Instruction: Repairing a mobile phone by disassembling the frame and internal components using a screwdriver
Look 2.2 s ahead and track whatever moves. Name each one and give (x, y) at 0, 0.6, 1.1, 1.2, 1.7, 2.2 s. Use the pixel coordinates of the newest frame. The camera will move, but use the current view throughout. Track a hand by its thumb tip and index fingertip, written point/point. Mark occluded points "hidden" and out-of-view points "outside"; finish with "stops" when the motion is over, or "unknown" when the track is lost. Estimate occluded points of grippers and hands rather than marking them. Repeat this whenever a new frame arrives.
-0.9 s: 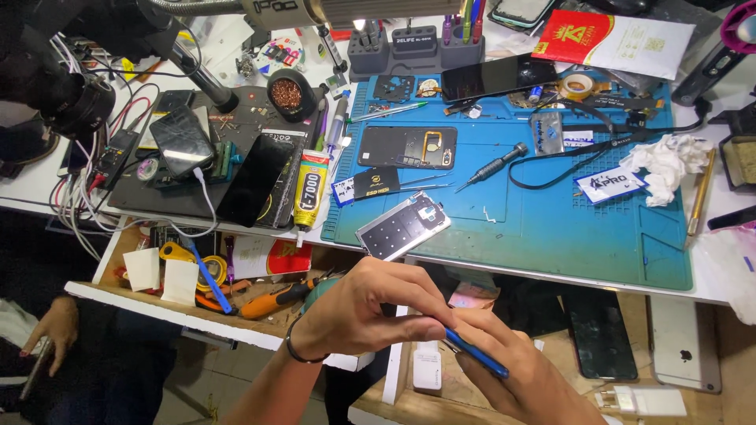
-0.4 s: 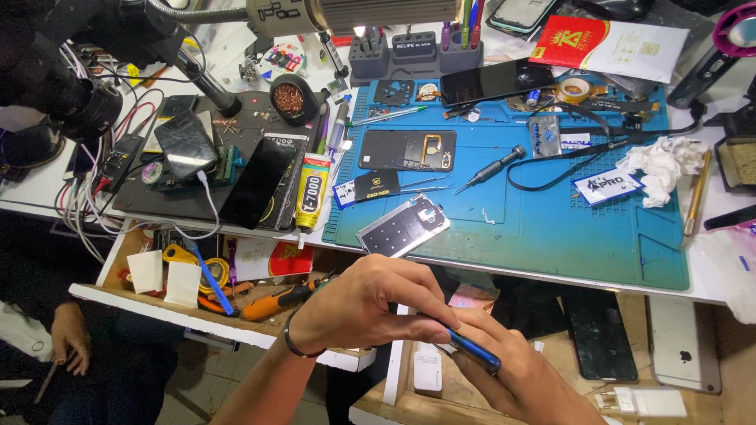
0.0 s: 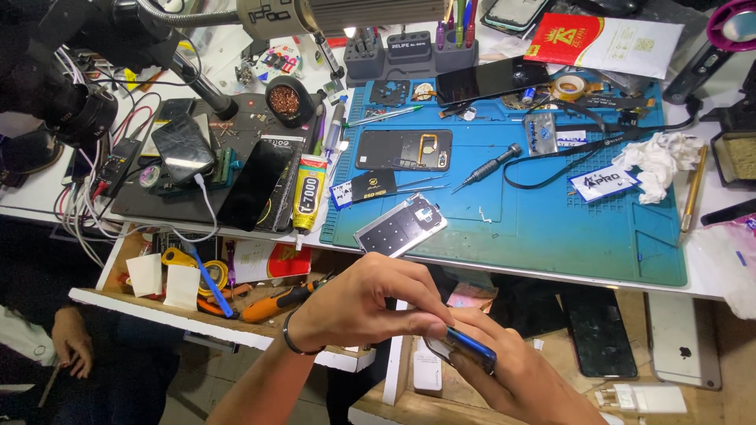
blue phone with exposed battery: (463, 345) (471, 347) (509, 308) (511, 307) (538, 290) (557, 278)
left hand: (444, 331)/(453, 324) (444, 284)/(455, 290) (474, 281)/(486, 281) (476, 280)/(488, 282) (469, 296)/(475, 303) (467, 297)/(484, 290)
right hand: (450, 357)/(429, 317) (477, 344)/(462, 310) (520, 298)/(503, 270) (522, 298)/(502, 257) (555, 283)/(548, 235) (575, 273)/(561, 233)

